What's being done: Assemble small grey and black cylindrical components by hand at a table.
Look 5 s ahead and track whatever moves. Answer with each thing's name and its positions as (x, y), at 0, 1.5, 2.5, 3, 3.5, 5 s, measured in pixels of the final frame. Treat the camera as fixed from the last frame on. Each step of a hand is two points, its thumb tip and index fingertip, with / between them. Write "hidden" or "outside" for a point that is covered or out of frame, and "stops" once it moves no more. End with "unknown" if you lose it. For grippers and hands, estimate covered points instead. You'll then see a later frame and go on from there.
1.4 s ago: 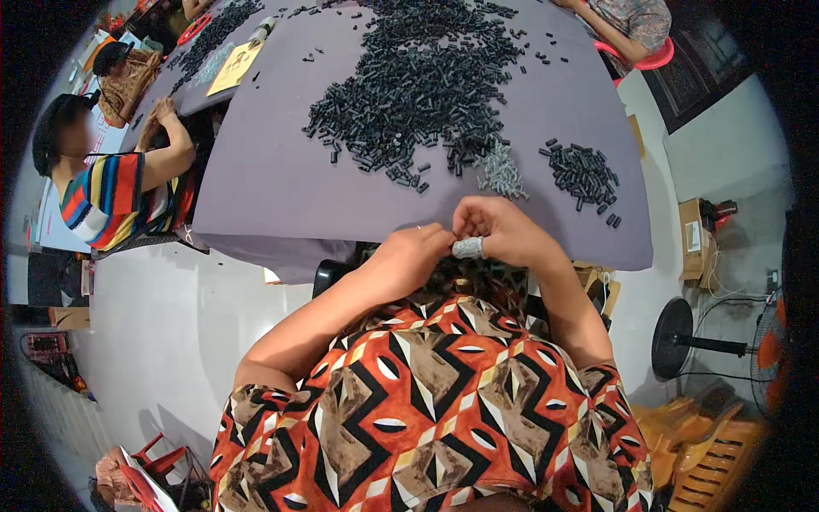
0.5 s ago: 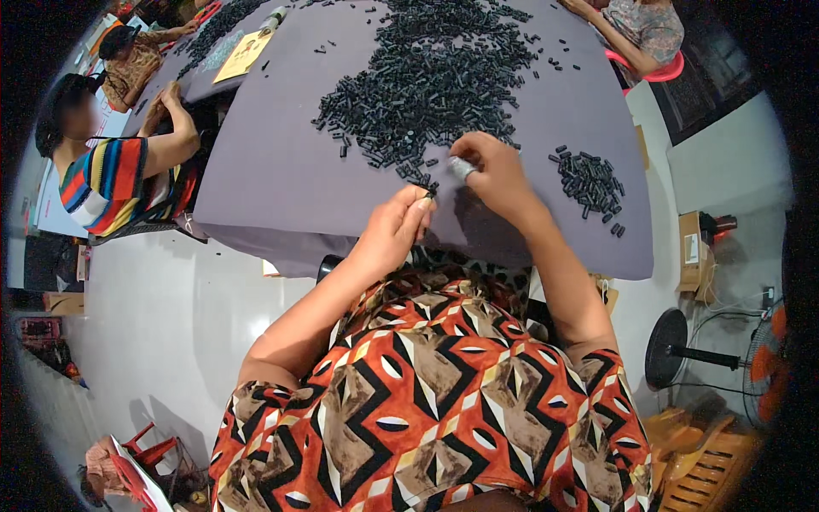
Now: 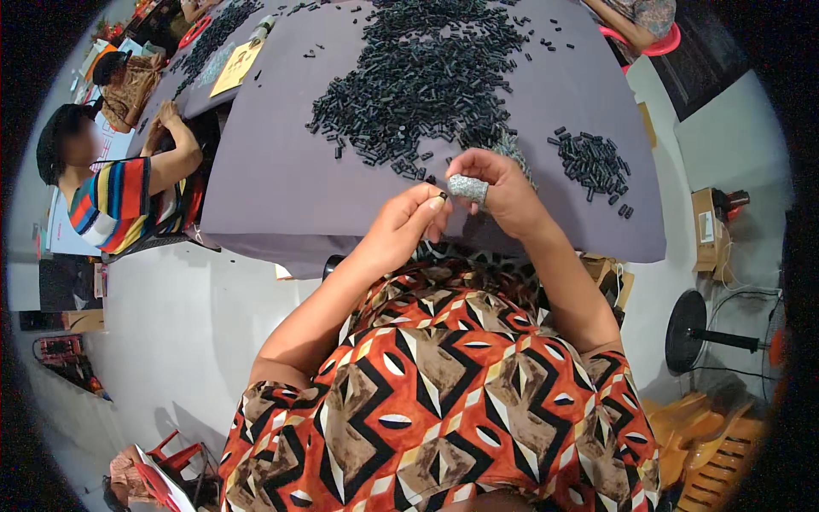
small black cylinder: (443, 196) (458, 203) hidden hidden hidden hidden
left hand: (439, 198)/(445, 218) (453, 207)/(457, 225) (453, 217)/(459, 226) (445, 152)/(449, 134) (454, 156)/(454, 141) (450, 191)/(449, 184)
right hand: (453, 184)/(451, 179) (473, 219)/(456, 195) (452, 228)/(459, 215) (567, 166)/(572, 146) (553, 166)/(557, 142) (495, 202)/(489, 187)

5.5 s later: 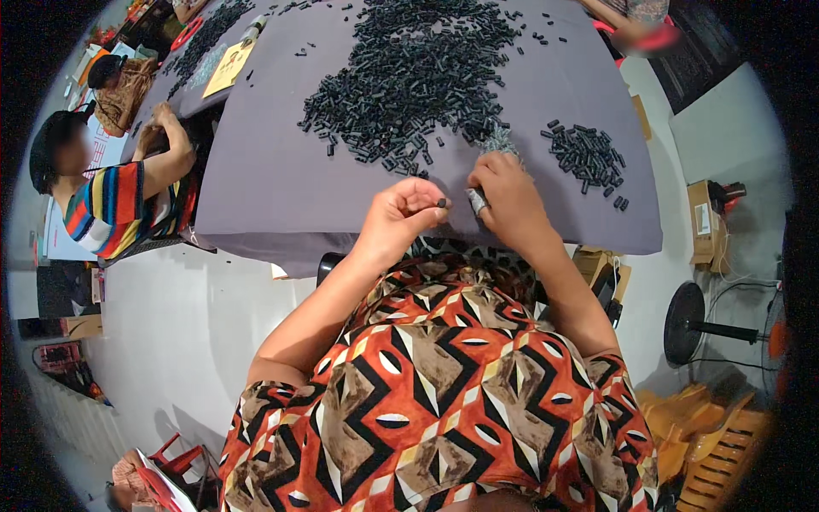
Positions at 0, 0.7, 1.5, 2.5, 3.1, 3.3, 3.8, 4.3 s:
small black cylinder: (442, 204) (448, 191) (454, 211) (425, 177) (450, 196) stops
left hand: (441, 212)/(445, 198) (436, 185)/(439, 184) (452, 216)/(455, 211) (423, 181)/(432, 185) (445, 198)/(452, 204) (445, 201)/(452, 208) (450, 214)/(451, 227) (439, 200)/(445, 208)
right hand: (482, 196)/(480, 185) (463, 203)/(464, 195) (463, 213)/(467, 203) (450, 160)/(448, 149) (461, 200)/(459, 192) (462, 204)/(458, 197) (460, 225)/(448, 211) (462, 206)/(451, 186)

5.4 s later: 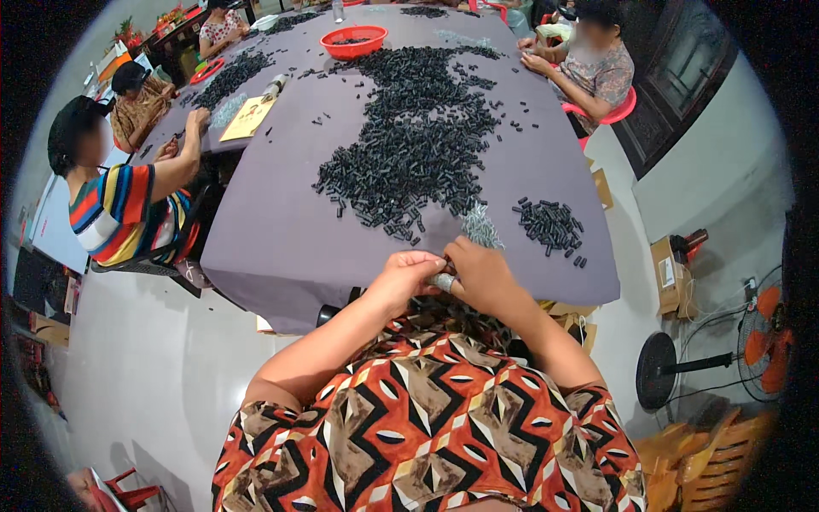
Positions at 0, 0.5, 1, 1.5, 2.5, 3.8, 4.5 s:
left hand: (440, 261)/(446, 265) (435, 250)/(448, 260) (445, 272)/(451, 284) (420, 240)/(421, 227) (411, 245)/(413, 239) (413, 241)/(415, 231) (412, 252)/(415, 246)
right hand: (441, 279)/(452, 260) (436, 268)/(452, 257) (444, 288)/(453, 277) (538, 236)/(545, 223) (485, 259)/(473, 240) (467, 270)/(452, 247) (469, 262)/(464, 248)

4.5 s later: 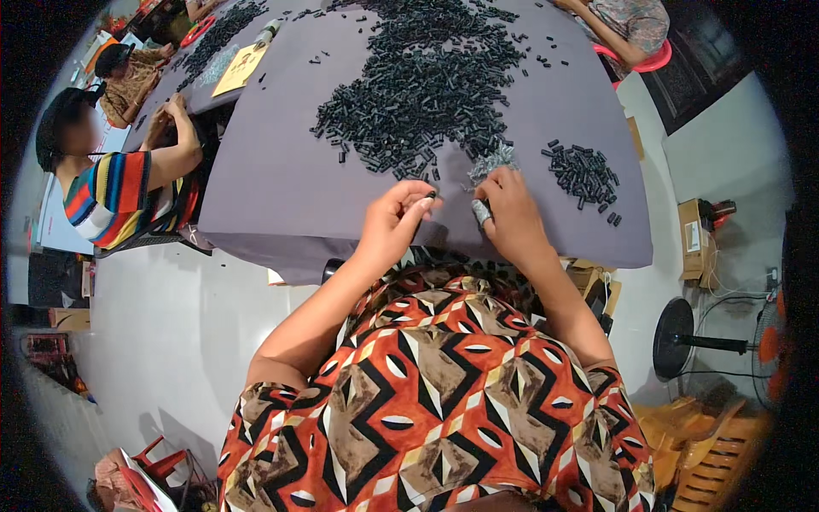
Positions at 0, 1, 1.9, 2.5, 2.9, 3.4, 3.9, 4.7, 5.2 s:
small black cylinder: (431, 195) hidden (428, 205) (435, 205) (446, 220) (451, 218) stops
left hand: (426, 201)/(429, 193) (449, 253)/(455, 249) (426, 211)/(430, 209) (427, 210)/(433, 210) (444, 228)/(447, 231) (453, 218)/(456, 225) (452, 214)/(456, 218) stops
right hand: (490, 211)/(485, 196) (457, 248)/(455, 233) (447, 161)/(443, 151) (445, 206)/(438, 200) (460, 227)/(452, 218) (468, 229)/(457, 199) (446, 232)/(456, 205) (445, 232)/(457, 217) (445, 230)/(459, 216)

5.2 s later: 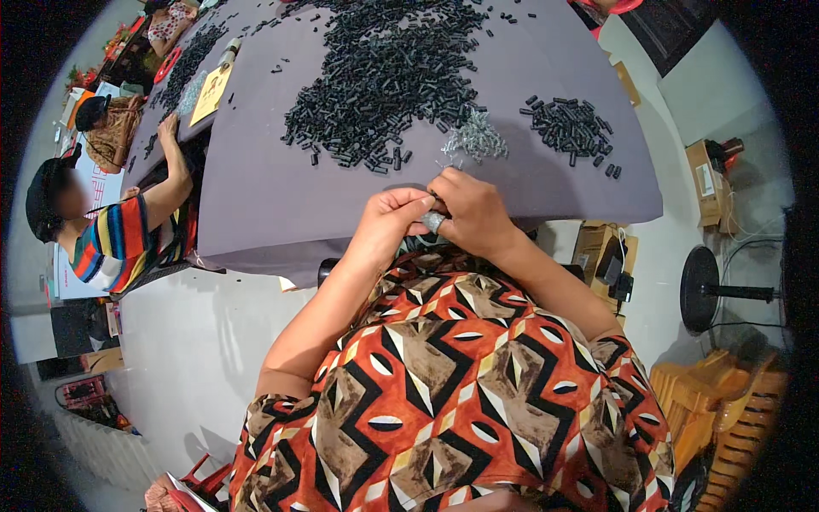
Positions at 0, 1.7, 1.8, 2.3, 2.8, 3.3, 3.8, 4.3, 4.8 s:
small black cylinder: (436, 204) (494, 159) (490, 162) (485, 163) stops
large pile of black cylinders: (386, 82) (386, 82) (386, 82) (381, 64) (378, 67) (382, 68) (383, 69) (383, 70) (389, 72)
left hand: (428, 200)/(437, 203) (403, 109)/(384, 67) (420, 79)/(392, 43) (418, 79)/(400, 67) (407, 109)/(395, 91) (450, 96)/(433, 75) (439, 83)/(436, 71) (411, 97)/(402, 83) (315, 105)/(294, 102)
right hand: (429, 214)/(440, 198) (480, 167)/(484, 156) (476, 169)/(480, 157) (472, 175)/(478, 159) stops

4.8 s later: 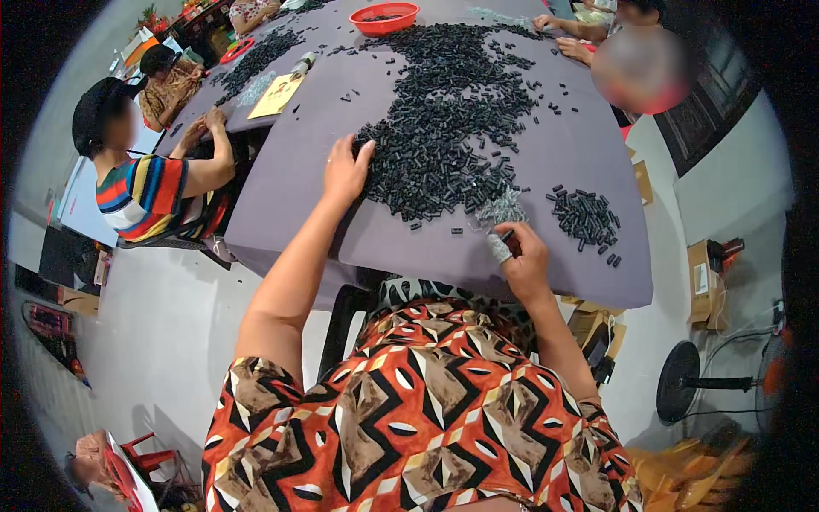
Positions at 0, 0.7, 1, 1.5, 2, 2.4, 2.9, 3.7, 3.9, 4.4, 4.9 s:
small black cylinder: (505, 236) (551, 221) hidden hidden hidden hidden hidden hidden hidden hidden hidden
small black cylinder: (457, 230) (457, 230) (458, 230) (461, 229) (455, 226) (460, 230) (459, 230) (458, 217) stops
left hand: (372, 143)/(352, 134) (400, 185)/(387, 159) (453, 239)/(458, 226) (460, 238)/(461, 225) (460, 233)/(457, 219) (460, 240)/(465, 224) (456, 238)/(461, 226) (458, 224)/(453, 215) stops
right hand: (493, 241)/(499, 231) (538, 228)/(546, 220) (573, 235)/(580, 215) (502, 247)/(497, 232) (490, 239)/(488, 229) (471, 234)/(468, 225) (471, 234)/(469, 229) (500, 223)/(495, 211) (490, 226)/(483, 216) (486, 214)/(480, 201) (489, 213)/(482, 202)

